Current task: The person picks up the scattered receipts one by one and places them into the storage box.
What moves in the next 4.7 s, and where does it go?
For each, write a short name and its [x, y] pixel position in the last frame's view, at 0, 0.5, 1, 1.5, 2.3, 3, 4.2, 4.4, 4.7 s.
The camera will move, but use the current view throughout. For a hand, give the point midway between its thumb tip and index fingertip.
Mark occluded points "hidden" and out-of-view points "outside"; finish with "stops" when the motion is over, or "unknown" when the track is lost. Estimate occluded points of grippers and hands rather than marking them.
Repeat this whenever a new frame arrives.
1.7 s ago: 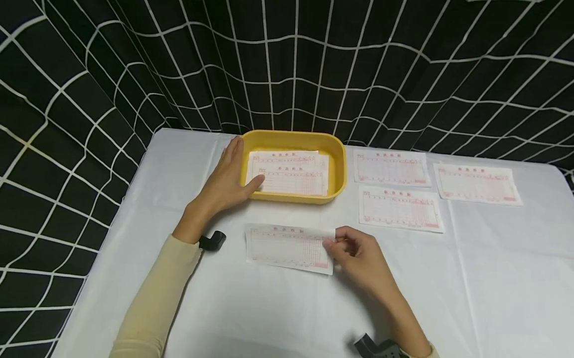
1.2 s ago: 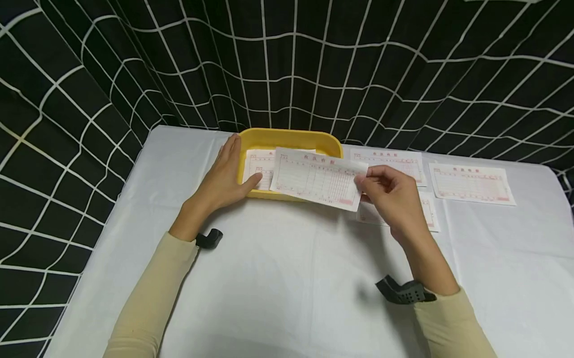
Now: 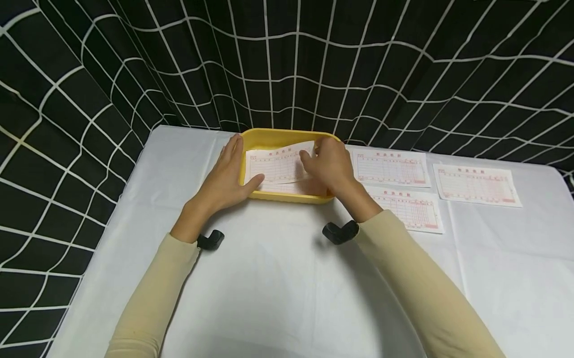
right hand: [320, 159] [325, 153] [369, 165] [402, 185] [416, 202] stops

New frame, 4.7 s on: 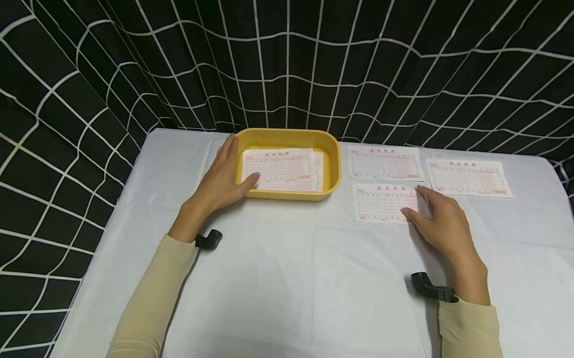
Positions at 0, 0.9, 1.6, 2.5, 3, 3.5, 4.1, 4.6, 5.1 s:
white receipt with red print: [391, 203] [399, 200] [397, 197] [383, 165] [357, 155] [326, 152] [284, 169] [285, 175] [285, 178]
right hand: [412, 197] [423, 203] [429, 201] [418, 181] [395, 167] [363, 158] [322, 165] [322, 169] [342, 159]

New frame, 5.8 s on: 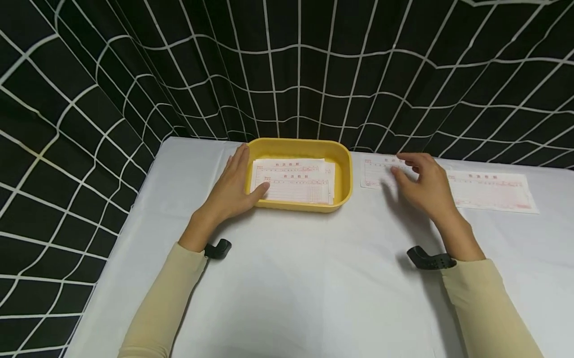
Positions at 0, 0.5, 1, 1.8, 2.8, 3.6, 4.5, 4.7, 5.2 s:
white receipt with red print: [384, 171] [384, 171] [392, 174] [392, 177] [391, 178] [395, 180] [402, 170] [400, 170] [403, 159]
right hand: [397, 164] [413, 168] [416, 173] [417, 172] [410, 171] [418, 176] [429, 183] [434, 182] [436, 173]

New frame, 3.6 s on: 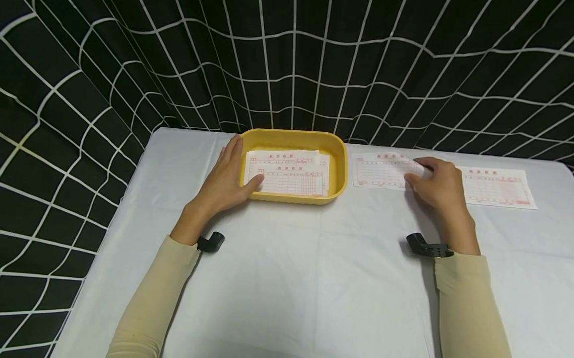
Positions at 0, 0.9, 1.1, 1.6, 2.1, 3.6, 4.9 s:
white receipt with red print: [391, 171] [397, 161] [395, 161] [398, 149] [390, 123] [286, 163] [285, 167]
right hand: [412, 169] [423, 175] [428, 174] [431, 165] [423, 141] [331, 155] [397, 156]

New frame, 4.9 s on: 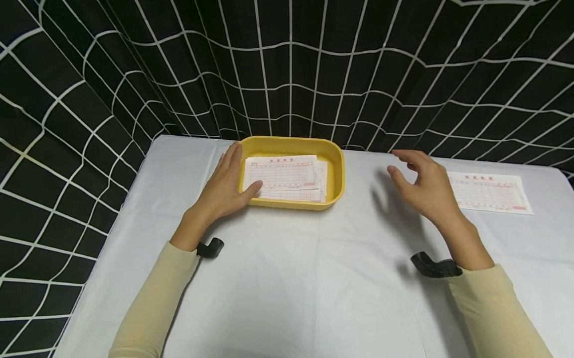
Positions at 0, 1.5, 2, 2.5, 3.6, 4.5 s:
white receipt with red print: [488, 193] [488, 193] [483, 188] [483, 189] [485, 191] [469, 192]
right hand: [393, 162] [500, 182] [500, 184] [507, 188] [518, 195] [496, 198]

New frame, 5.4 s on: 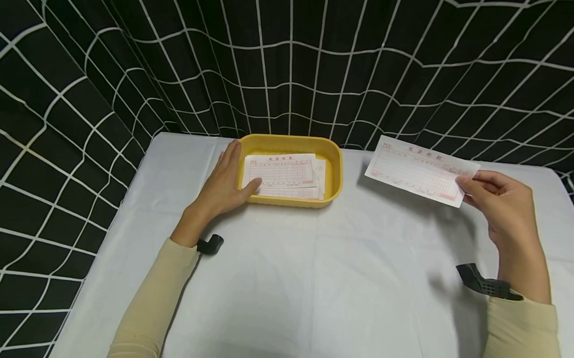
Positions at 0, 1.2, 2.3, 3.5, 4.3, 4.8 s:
white receipt with red print: [422, 171] [341, 158] [291, 177] [284, 180] stops
right hand: [455, 178] [380, 157] [340, 158] [395, 172] stops

